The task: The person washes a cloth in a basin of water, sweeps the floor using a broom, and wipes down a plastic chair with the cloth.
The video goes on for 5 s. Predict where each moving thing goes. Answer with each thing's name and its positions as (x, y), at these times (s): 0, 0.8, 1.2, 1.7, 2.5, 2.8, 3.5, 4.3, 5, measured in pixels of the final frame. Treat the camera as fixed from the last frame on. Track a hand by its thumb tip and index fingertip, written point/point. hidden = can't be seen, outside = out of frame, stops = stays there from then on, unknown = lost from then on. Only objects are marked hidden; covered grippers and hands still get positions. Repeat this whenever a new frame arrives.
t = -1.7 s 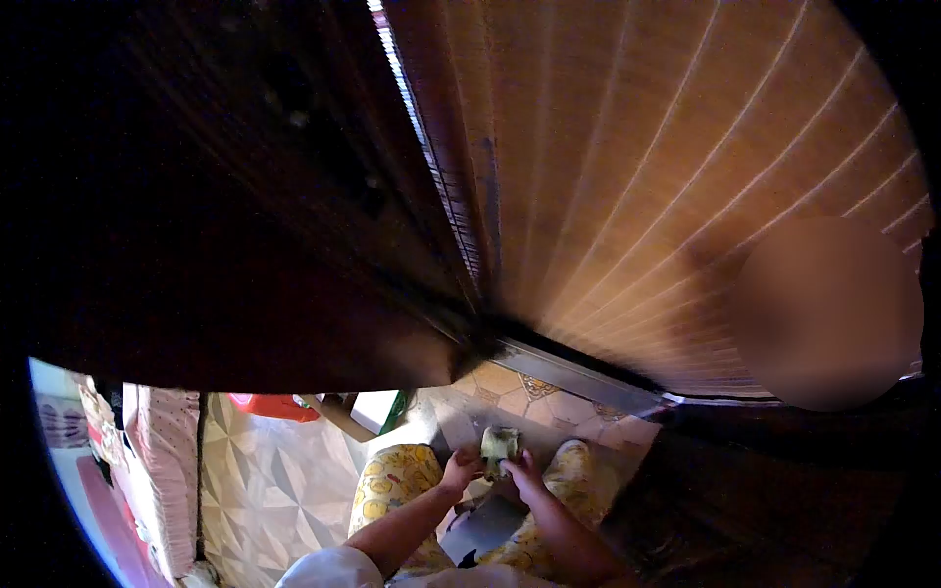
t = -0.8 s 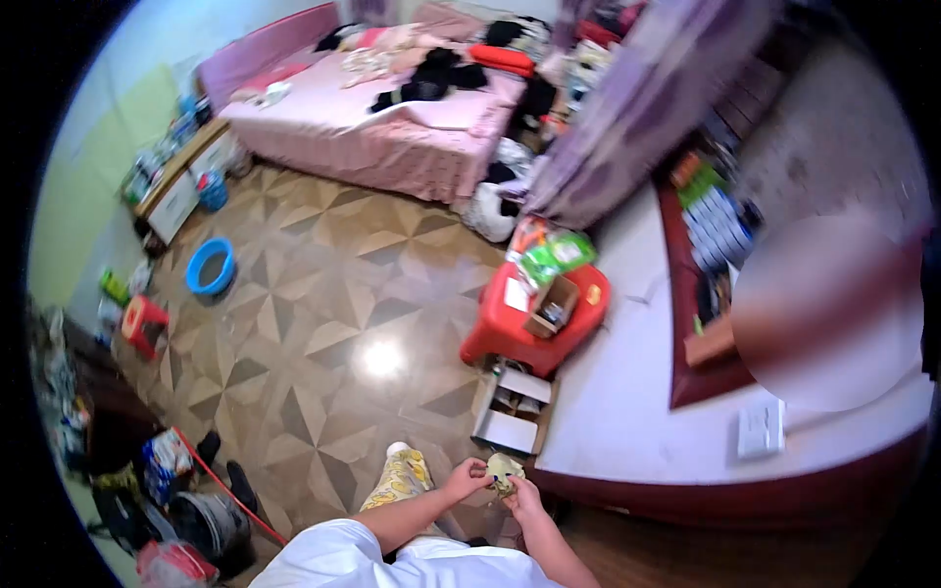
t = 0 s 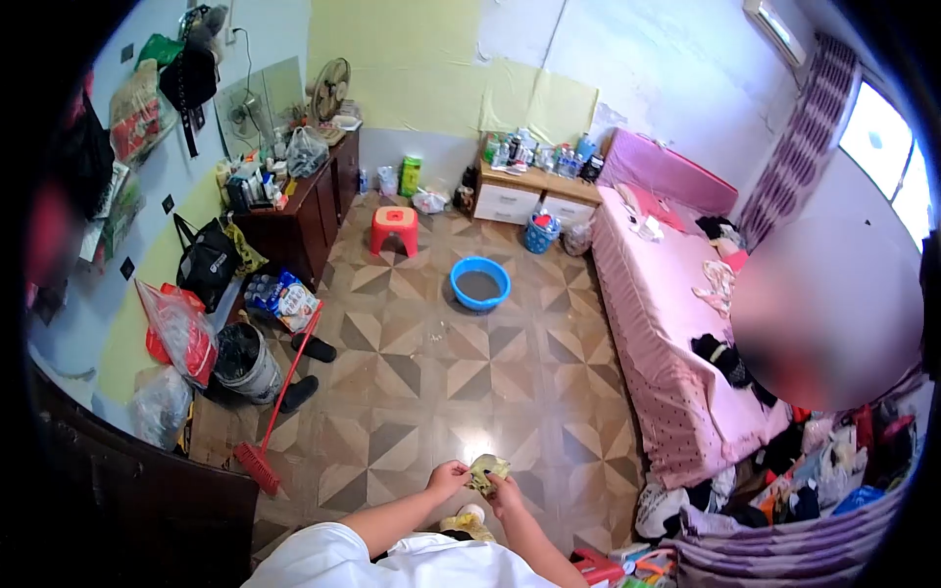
yellow-green cloth: (487, 472) (520, 338) (544, 293) (528, 247) (497, 275) (484, 289) (483, 295) (481, 269) (476, 288)
left hand: (471, 475)/(468, 472) (506, 345)/(506, 346) (534, 293)/(533, 295) (523, 252)/(522, 255) (493, 286)/(492, 288) (483, 297)/(481, 297) (485, 302)/(485, 303) (477, 281)/(475, 283) (482, 303)/(482, 304)
right hand: (489, 474)/(493, 470) (522, 338)/(524, 339) (548, 292)/(549, 293) (535, 244)/(534, 245) (505, 265)/(504, 265) (486, 281)/(483, 280) (489, 289)/(487, 292) (485, 256)/(484, 257) (492, 289)/(489, 291)

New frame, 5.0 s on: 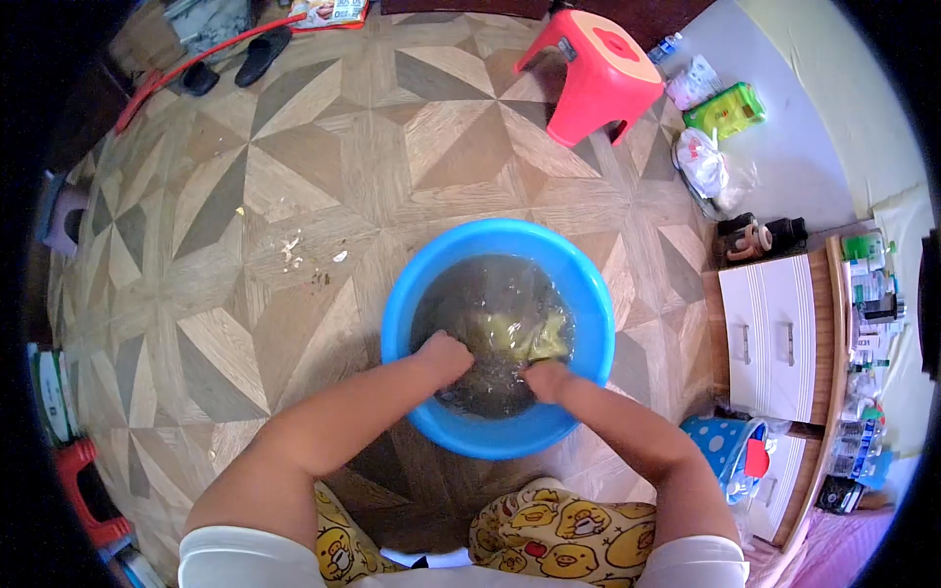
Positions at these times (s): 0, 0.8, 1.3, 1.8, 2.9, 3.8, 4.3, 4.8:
yellow-green cloth: (515, 334) (538, 299) (491, 323) (496, 352) (495, 370) (537, 333) (571, 323) (545, 314)
left hand: (454, 367)/(458, 364) (483, 267)/(476, 252) (455, 363)/(459, 360) (461, 337)/(468, 333) (453, 364)/(457, 360) (512, 309)/(508, 303) (533, 344)/(534, 274) (504, 328)/(509, 287)
right hand: (530, 385)/(524, 375) (625, 316)/(614, 308) (530, 386)/(522, 373) (546, 381)/(527, 364) (540, 399)/(522, 389) (578, 344)/(576, 321) (594, 313)/(584, 285) (592, 303)/(578, 286)

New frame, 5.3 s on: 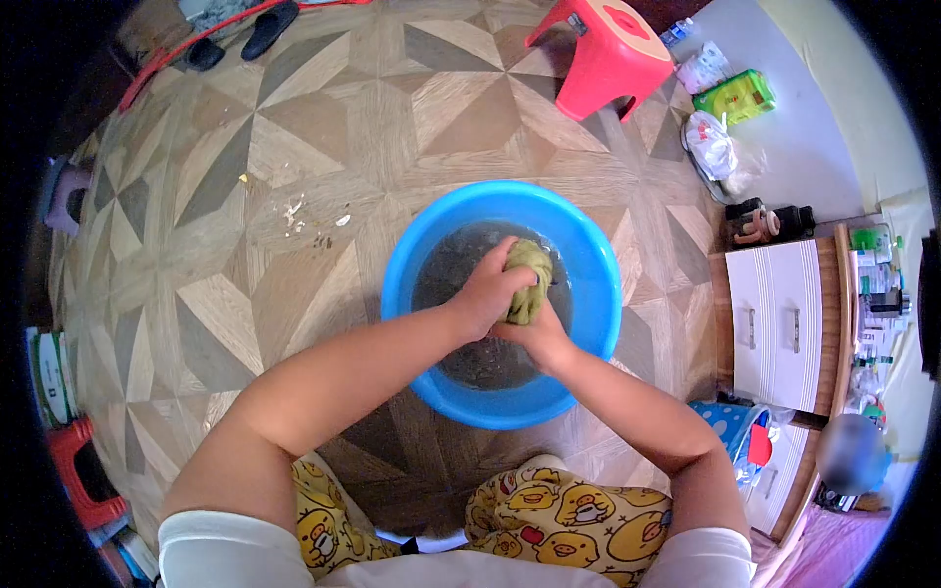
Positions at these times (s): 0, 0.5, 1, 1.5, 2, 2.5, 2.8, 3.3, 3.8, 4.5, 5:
yellow-green cloth: (526, 279) (513, 268) (520, 283) (495, 311) (507, 330) (503, 349) (506, 335) (510, 343) (517, 328) (510, 344) (509, 342)
left hand: (535, 281)/(539, 255) (526, 279)/(515, 253) (521, 290)/(518, 272) (476, 302)/(471, 280) (457, 330)/(462, 312) (468, 352)/(475, 333) (495, 288)/(500, 308) (521, 347)/(535, 351) (501, 338)/(500, 329) (503, 334)/(503, 328) (506, 329)/(504, 326)
right hand: (495, 333)/(506, 276) (474, 314)/(481, 279) (484, 321)/(484, 303) (509, 336)/(510, 315) (519, 344)/(516, 320) (519, 347)/(517, 335) (538, 344)/(529, 318) (536, 330)/(518, 301) (529, 342)/(529, 328) (501, 365)/(490, 348) (493, 360)/(497, 348)

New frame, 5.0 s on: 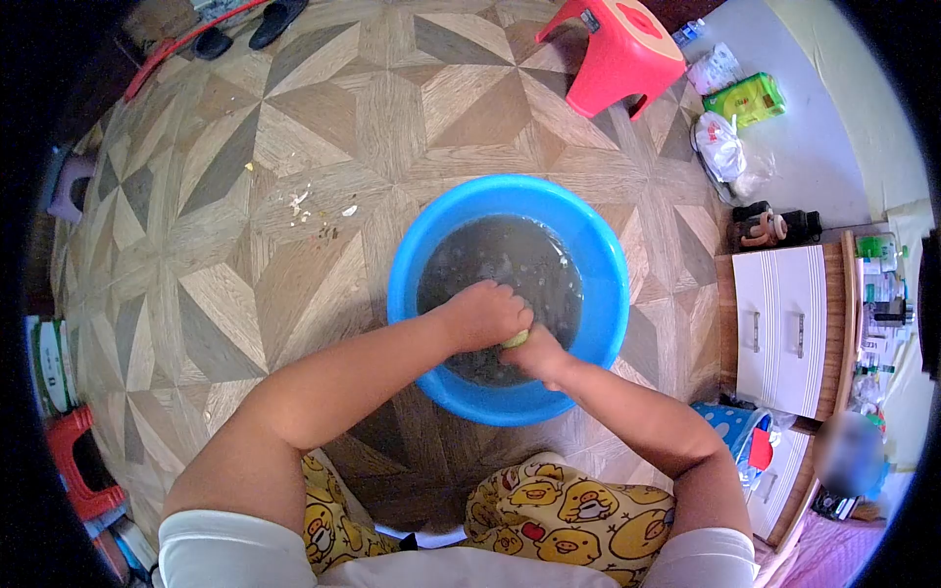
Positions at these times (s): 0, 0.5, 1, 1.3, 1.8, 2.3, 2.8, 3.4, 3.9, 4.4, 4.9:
yellow-green cloth: (516, 338) (526, 358) (550, 350) (529, 328) (524, 341) (519, 329) (558, 299) (565, 269) (598, 508) (835, 530) (825, 535)
left hand: (513, 324)/(511, 321) (532, 308)/(531, 316) (559, 375)/(568, 377) (509, 342)/(509, 329) (524, 326)/(521, 317) (517, 319)/(519, 304) (534, 309)/(548, 272) (539, 256)/(528, 203) (607, 500)/(588, 476) unknown
right hand: (499, 356)/(503, 344) (559, 325)/(564, 321) (558, 301)/(574, 310) (540, 334)/(547, 331) (523, 375)/(524, 363) (528, 336)/(528, 331) (574, 300)/(574, 275) (572, 289)/(592, 260) (603, 559)/(634, 504) unknown

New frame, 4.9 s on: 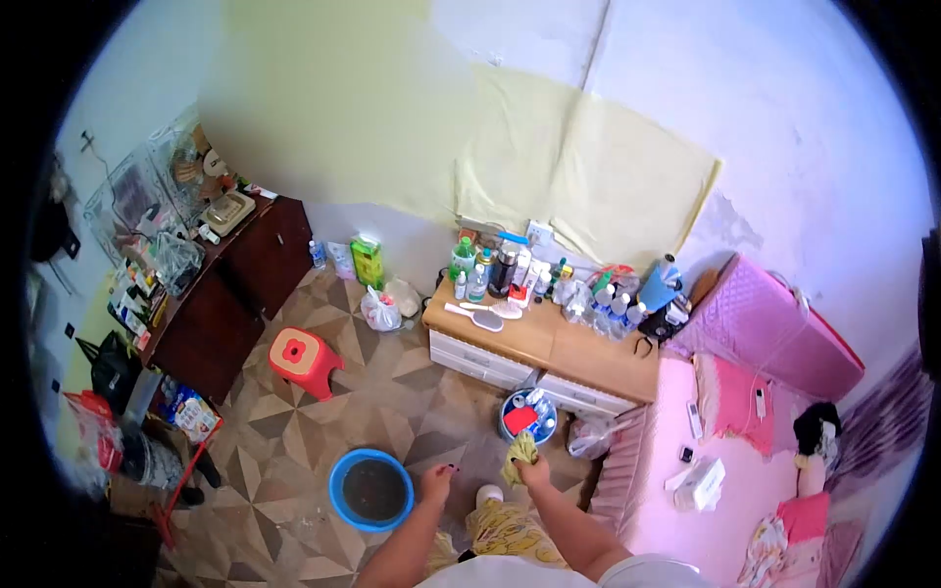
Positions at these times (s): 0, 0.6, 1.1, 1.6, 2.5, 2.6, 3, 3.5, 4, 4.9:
yellow-green cloth: (519, 456) (552, 334) stops
red broom: (188, 470) (188, 470) (188, 470) (188, 470) (188, 470) (188, 470) (188, 470) (188, 470) (188, 470) (190, 497)
left hand: (451, 468)/(454, 469) (461, 410)/(464, 412) (386, 490)/(393, 489) unknown
right hand: (517, 462)/(529, 455) (553, 360)/(572, 353) (457, 447)/(449, 432) (373, 561)/(360, 545) (230, 566)/(229, 558) (217, 571)/(216, 564) outside (170, 584)/(170, 581) (150, 553)/(152, 550) (189, 478)/(184, 467)

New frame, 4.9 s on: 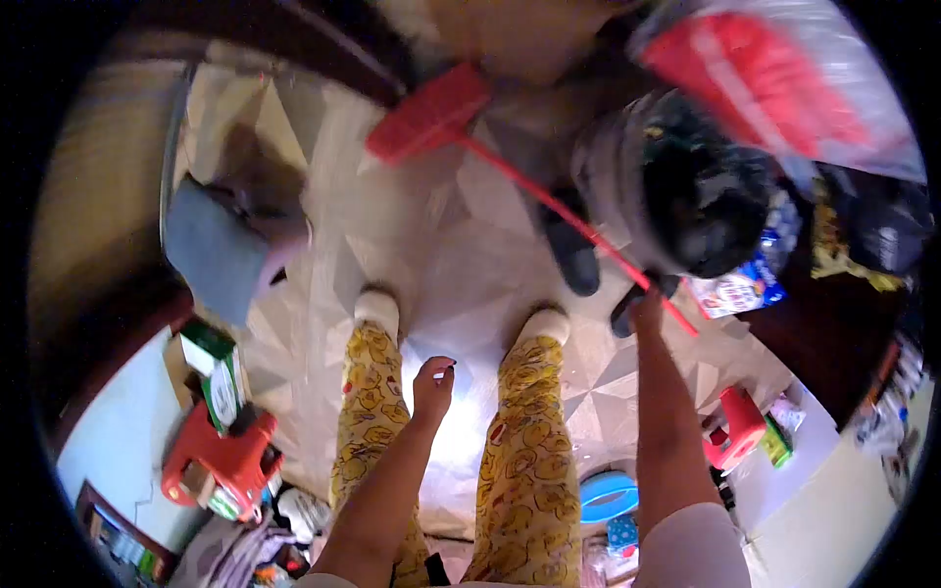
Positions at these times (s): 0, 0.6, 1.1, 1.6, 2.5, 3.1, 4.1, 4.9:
red broom: (551, 203) (568, 320) (529, 562) outside (644, 586) (757, 518) (727, 495) (697, 525)
left hand: (449, 369)/(450, 362) (436, 398)/(438, 394) outside/(514, 586) outside (733, 548)/(731, 544) (775, 504)/(775, 501) (778, 512)/(779, 506) (787, 511)/(789, 505)
right hand: (634, 301)/(653, 281) (613, 401)/(618, 408) outside outside outside (733, 553)/(734, 550) (715, 536)/(719, 529) (694, 551)/(693, 547)

